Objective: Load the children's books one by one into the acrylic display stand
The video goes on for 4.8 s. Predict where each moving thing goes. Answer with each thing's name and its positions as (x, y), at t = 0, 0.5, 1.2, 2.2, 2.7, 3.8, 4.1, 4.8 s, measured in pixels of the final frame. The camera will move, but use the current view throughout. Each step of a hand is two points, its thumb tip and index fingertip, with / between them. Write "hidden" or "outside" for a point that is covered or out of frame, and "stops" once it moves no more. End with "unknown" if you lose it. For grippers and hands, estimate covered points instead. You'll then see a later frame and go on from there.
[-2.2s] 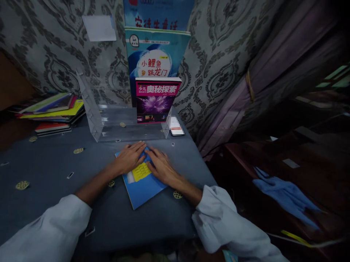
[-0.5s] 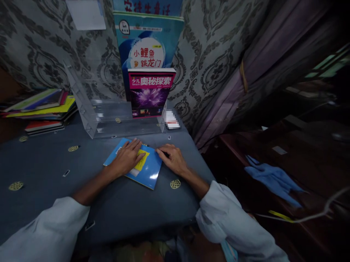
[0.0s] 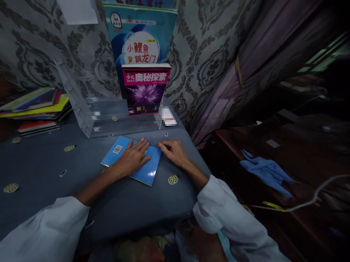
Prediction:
blue book with yellow heart cover: (133, 159) (132, 160) (132, 158) (133, 150) (133, 149) (131, 151) (132, 151) (135, 188)
left hand: (150, 156)/(150, 144) (161, 170)/(164, 151) (158, 187)/(163, 155) (158, 152)/(155, 136) (159, 163)/(159, 142) (151, 185)/(155, 162) (136, 179)/(138, 156) (123, 225)/(120, 188)
right hand: (158, 144)/(159, 151) (162, 139)/(161, 148) (162, 138)/(160, 146) (158, 143)/(153, 144) (159, 141)/(154, 145) (147, 155)/(141, 146) (144, 148)/(140, 139) (159, 226)/(147, 183)

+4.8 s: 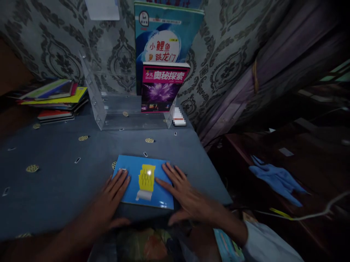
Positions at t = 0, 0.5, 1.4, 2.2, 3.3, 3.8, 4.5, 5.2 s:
blue book with yellow heart cover: (143, 181) (144, 186) (141, 146) (140, 146) (142, 145) (143, 144) (140, 146) (140, 146)
left hand: (131, 213)/(130, 179) (118, 206)/(127, 182) (124, 136)/(124, 133) (143, 146)/(140, 132) (161, 146)/(164, 136) (163, 163)/(169, 149) (163, 176)/(161, 156) (133, 185)/(131, 158)
right hand: (165, 218)/(155, 178) (170, 201)/(160, 180) (159, 143)/(157, 138) (155, 148)/(153, 139) (167, 136)/(166, 130) (168, 135)/(162, 131) (154, 150)/(149, 139) (138, 168)/(133, 153)

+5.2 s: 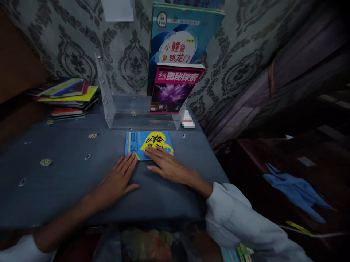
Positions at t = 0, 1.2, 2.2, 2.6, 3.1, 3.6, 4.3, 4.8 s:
blue book with yellow heart cover: (149, 146) (149, 146) (149, 153) (149, 148) stops
left hand: (140, 185)/(140, 158) (137, 148)/(137, 138) (139, 154)/(138, 144) (139, 146)/(138, 139) (138, 135)/(143, 129) (139, 135)/(143, 129) (141, 136)/(144, 131) (154, 143)/(158, 133)
right hand: (146, 168)/(141, 153) (156, 171)/(155, 155) (159, 151)/(156, 142) (159, 145)/(156, 138) (141, 140)/(137, 132) (148, 138)/(146, 130) (160, 134)/(155, 129) (160, 131)/(154, 127)

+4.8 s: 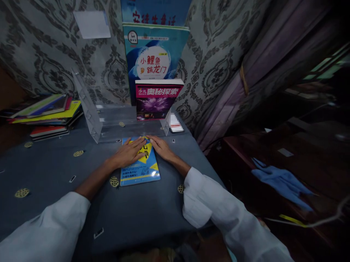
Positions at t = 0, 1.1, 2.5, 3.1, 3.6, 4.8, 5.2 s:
blue book with yellow heart cover: (139, 159) (139, 159) (137, 160) (137, 161) (142, 161) (158, 98) (159, 86)
left hand: (144, 153)/(148, 142) (151, 184)/(161, 177) (117, 144)/(115, 139) (122, 143)/(128, 146) (125, 142)/(132, 143) (140, 91)/(136, 89) (142, 80)/(137, 74)
right hand: (150, 140)/(143, 136) (147, 141)/(142, 138) (141, 164)/(144, 151) (142, 163)/(144, 149) (151, 151)/(150, 143) (176, 100)/(172, 97) (179, 82)/(173, 80)

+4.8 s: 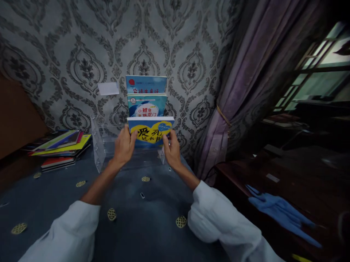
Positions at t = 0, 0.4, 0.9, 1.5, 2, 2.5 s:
blue book with yellow heart cover: (150, 136) (149, 129) (151, 130) (151, 133) stops
left hand: (138, 131)/(135, 128) (139, 124)/(136, 119) (141, 127)/(139, 125) (141, 130)/(137, 125) (139, 135)/(135, 132) (138, 136)/(135, 132)
right hand: (164, 136)/(161, 133) (164, 125)/(161, 123) (164, 127)/(161, 126) (164, 131)/(161, 129) (163, 133)/(160, 131) (162, 135)/(159, 135)

